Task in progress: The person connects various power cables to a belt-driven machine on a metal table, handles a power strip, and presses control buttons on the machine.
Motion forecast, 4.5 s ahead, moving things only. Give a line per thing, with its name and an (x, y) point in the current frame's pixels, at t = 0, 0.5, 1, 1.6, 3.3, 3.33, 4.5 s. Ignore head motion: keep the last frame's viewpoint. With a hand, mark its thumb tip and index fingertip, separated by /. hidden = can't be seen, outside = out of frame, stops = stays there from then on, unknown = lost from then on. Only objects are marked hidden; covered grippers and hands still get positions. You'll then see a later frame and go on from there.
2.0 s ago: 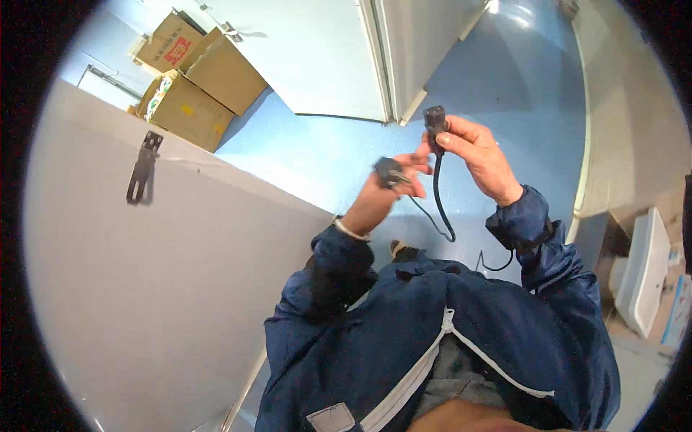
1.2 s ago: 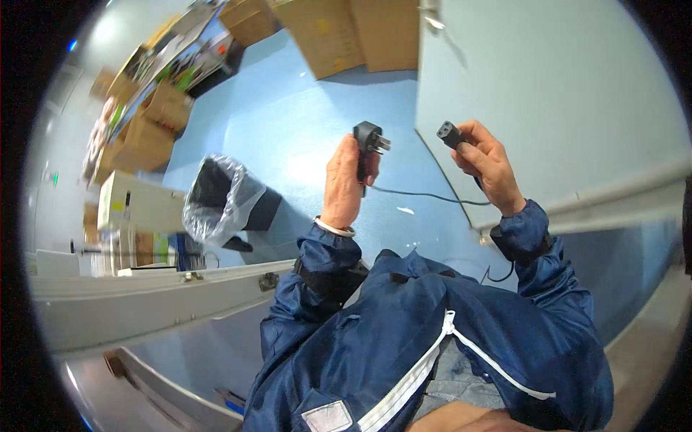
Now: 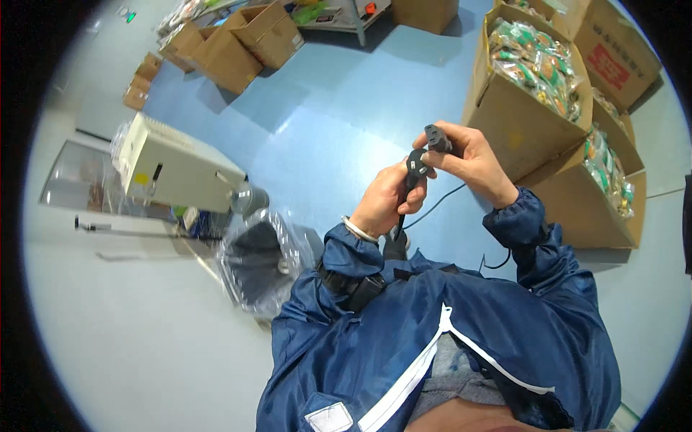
black power cord: (409, 225) (384, 50) outside outside outside outside outside
left hand: (407, 160)/(432, 177) (397, 25)/(408, 34) outside outside outside outside outside
right hand: (428, 156)/(421, 143) (409, 17)/(408, 17) outside outside outside outside outside

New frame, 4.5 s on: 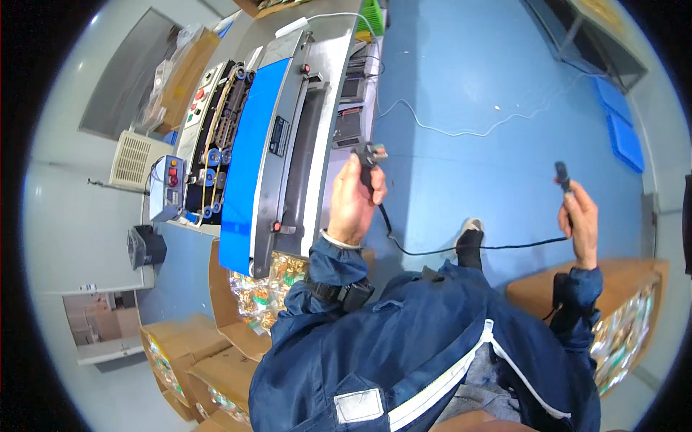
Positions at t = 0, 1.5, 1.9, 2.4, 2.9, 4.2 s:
black power cord: (438, 252) (327, 22) (317, 40) (286, 57) (302, 42) (300, 43)
left hand: (349, 157)/(381, 151) (283, 37)/(287, 48) (274, 53)/(283, 63) stops
right hand: (567, 192)/(556, 183) (267, 46)/(271, 46) (266, 79)/(269, 78) (265, 91)/(267, 93) (265, 86)/(271, 87) (263, 91)/(267, 96)

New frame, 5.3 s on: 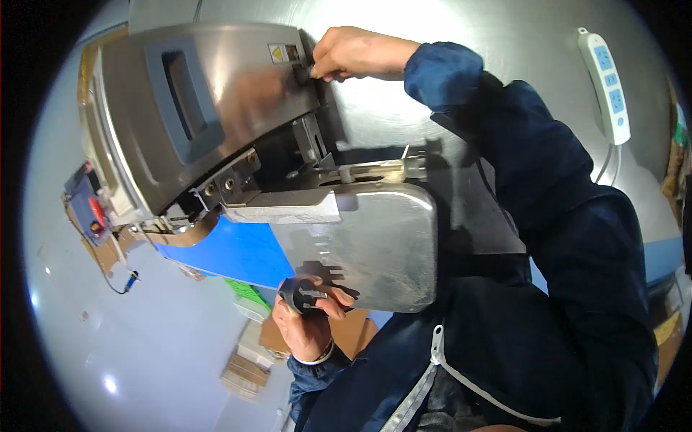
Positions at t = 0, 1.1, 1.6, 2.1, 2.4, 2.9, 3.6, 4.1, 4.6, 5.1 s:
black power cord: (308, 296) (523, 191) (455, 234) (519, 41) hidden outside outside outside outside outside
white power strip: (607, 86) (607, 86) (607, 86) (607, 86) (607, 86) (607, 86) (607, 86) (597, 89) (592, 82) (588, 81)
left hand: (273, 306)/(310, 278) (566, 352)/(560, 337) (499, 334)/(490, 323) unknown
right hand: (314, 75)/(334, 81) (573, 363)/(577, 348) unknown

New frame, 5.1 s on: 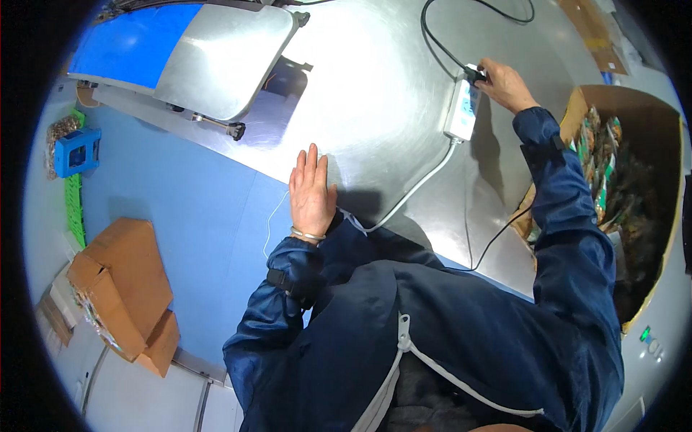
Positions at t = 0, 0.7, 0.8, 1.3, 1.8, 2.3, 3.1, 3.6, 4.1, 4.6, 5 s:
black power cord: (426, 19) (507, 9) outside stops
left hand: (329, 189)/(325, 159) (319, 205)/(315, 189) (307, 211)/(303, 199) (239, 276)/(238, 281) (241, 299)/(242, 300) (171, 209)/(173, 208) (164, 131)/(163, 130) (172, 138)/(170, 136) (148, 132)/(148, 133) (143, 136)/(145, 139) (140, 136)/(142, 138)
right hand: (485, 80)/(486, 65) (470, 93)/(475, 74) (448, 118)/(452, 98) (374, 175)/(380, 148) (381, 172)/(386, 141) (360, 177)/(369, 160) (456, 158)/(477, 141) (483, 85)/(495, 57) unknown

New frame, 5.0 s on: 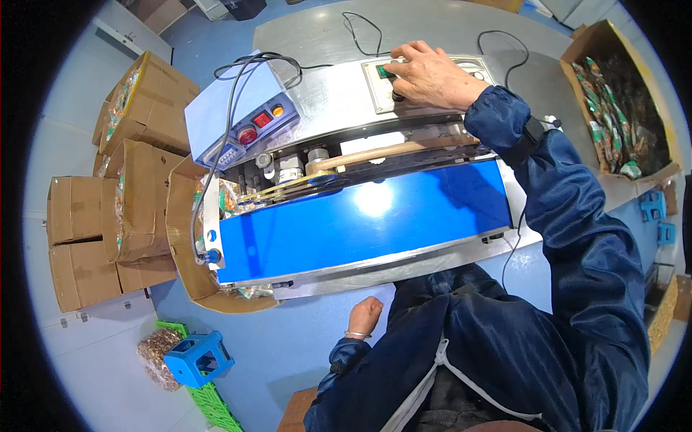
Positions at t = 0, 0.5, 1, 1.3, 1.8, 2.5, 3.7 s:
left hand: (382, 305)/(378, 307) (380, 302)/(374, 305) (393, 306)/(386, 308) (399, 317)/(393, 316) (381, 328)/(375, 328) (352, 310)/(348, 310) (351, 294)/(342, 297)
right hand: (404, 82)/(392, 67) (533, 130)/(517, 113) (601, 217)/(594, 199) (584, 245)/(578, 233) (549, 275)/(543, 263) (485, 302)/(487, 292) (504, 262)/(507, 256)

